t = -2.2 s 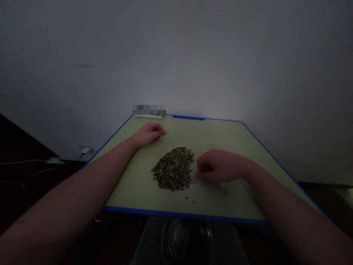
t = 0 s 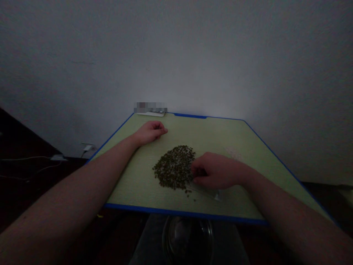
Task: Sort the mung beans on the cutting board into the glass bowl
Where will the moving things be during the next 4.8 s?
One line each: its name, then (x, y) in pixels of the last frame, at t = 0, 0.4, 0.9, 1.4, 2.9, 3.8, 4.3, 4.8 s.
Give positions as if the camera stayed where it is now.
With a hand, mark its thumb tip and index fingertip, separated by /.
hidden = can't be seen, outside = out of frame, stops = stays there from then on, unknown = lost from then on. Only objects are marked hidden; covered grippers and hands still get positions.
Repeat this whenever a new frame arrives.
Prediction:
clear plastic protractor: (207, 188) (205, 188) (206, 188) (201, 187) (195, 189) (191, 192) (193, 199) (201, 205)
small cluster of mung beans: (188, 191) (186, 191) (186, 191) (185, 190) (185, 196) (185, 199) (187, 208) (181, 207)
right hand: (200, 181)/(200, 181) (198, 182)/(197, 182) (198, 183)/(199, 183) (194, 181)/(195, 183) (191, 184)/(190, 186) (189, 187)/(187, 190) (189, 196)/(187, 198) (199, 203)/(197, 202)

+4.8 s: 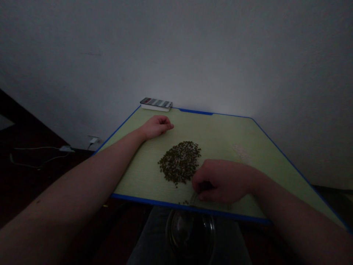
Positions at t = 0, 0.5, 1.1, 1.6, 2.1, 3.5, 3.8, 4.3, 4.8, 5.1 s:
clear plastic protractor: (207, 202) (189, 189) (187, 185) (189, 194) (201, 202) (209, 192) (208, 191) (212, 181) (207, 186) (211, 175)
right hand: (204, 199)/(202, 199) (195, 188)/(177, 194) (191, 181)/(175, 180) (193, 188)/(179, 190) (207, 197)/(194, 197) (225, 202)/(206, 191) (222, 205)/(203, 194) (225, 190)/(206, 179) (217, 193)/(200, 184) (222, 184)/(207, 174)

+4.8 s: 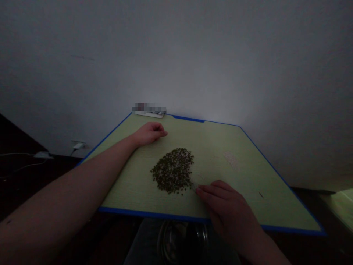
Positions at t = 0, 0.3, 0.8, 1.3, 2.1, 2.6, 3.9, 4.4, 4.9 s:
clear plastic protractor: (200, 194) (204, 183) (199, 182) (219, 166) (208, 166) (216, 167) (222, 153) (209, 145) (202, 152)
right hand: (210, 200)/(194, 192) (214, 192)/(200, 181) (207, 188)/(194, 181) (224, 171)/(216, 167) (214, 170)/(208, 172) (218, 169)/(209, 166) (224, 152)/(220, 156) (212, 144)/(203, 141) (206, 150)/(197, 149)

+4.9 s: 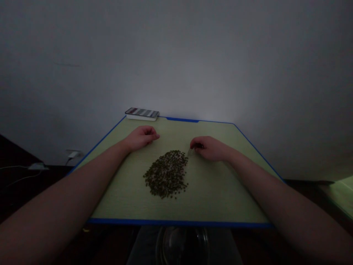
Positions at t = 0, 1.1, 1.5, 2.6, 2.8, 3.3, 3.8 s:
clear plastic protractor: (196, 152) (195, 152) (196, 155) (196, 161) (196, 165) (218, 162) (207, 171)
right hand: (199, 151)/(191, 150) (196, 152)/(188, 151) (198, 153)/(190, 152) (197, 159)/(188, 161) (201, 162)/(192, 168) (220, 160)/(219, 168) (210, 173)/(212, 181)

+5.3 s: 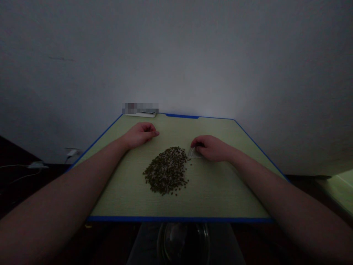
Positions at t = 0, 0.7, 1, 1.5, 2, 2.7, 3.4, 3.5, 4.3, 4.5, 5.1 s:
clear plastic protractor: (197, 153) (198, 157) (197, 160) (199, 170) (199, 176) (199, 182) (199, 185) (199, 186) (198, 187) (197, 187) (191, 188)
small cluster of mung beans: hidden (191, 164) (191, 166) (192, 179) (192, 186) (190, 189) (190, 192) (190, 193) (188, 194) (186, 194) (186, 196)
right hand: (199, 149)/(191, 149) (200, 153)/(192, 153) (199, 154)/(191, 154) (201, 165)/(192, 166) (201, 171)/(194, 173) (201, 176)/(198, 178) (200, 178)/(196, 180) (200, 179)/(196, 181) (195, 179)/(191, 181) (194, 179)/(190, 183) (189, 181)/(185, 184)

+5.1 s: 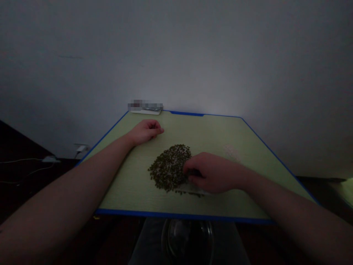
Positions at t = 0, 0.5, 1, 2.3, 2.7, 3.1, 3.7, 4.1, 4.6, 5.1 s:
clear plastic protractor: (196, 186) (194, 192) (188, 193) (191, 192) (194, 205) (212, 199) (203, 146) (194, 142) (193, 148) (199, 148)
small cluster of mung beans: (190, 194) (190, 201) (189, 202) (180, 211) hidden hidden hidden hidden hidden hidden
right hand: (194, 179)/(190, 181) (197, 185)/(192, 188) (187, 184)/(180, 188) (192, 186)/(188, 188) (193, 197)/(189, 201) (211, 192)/(207, 195) (204, 142)/(199, 140) (196, 136)/(190, 133) (194, 143)/(186, 140) (203, 148)/(194, 144)

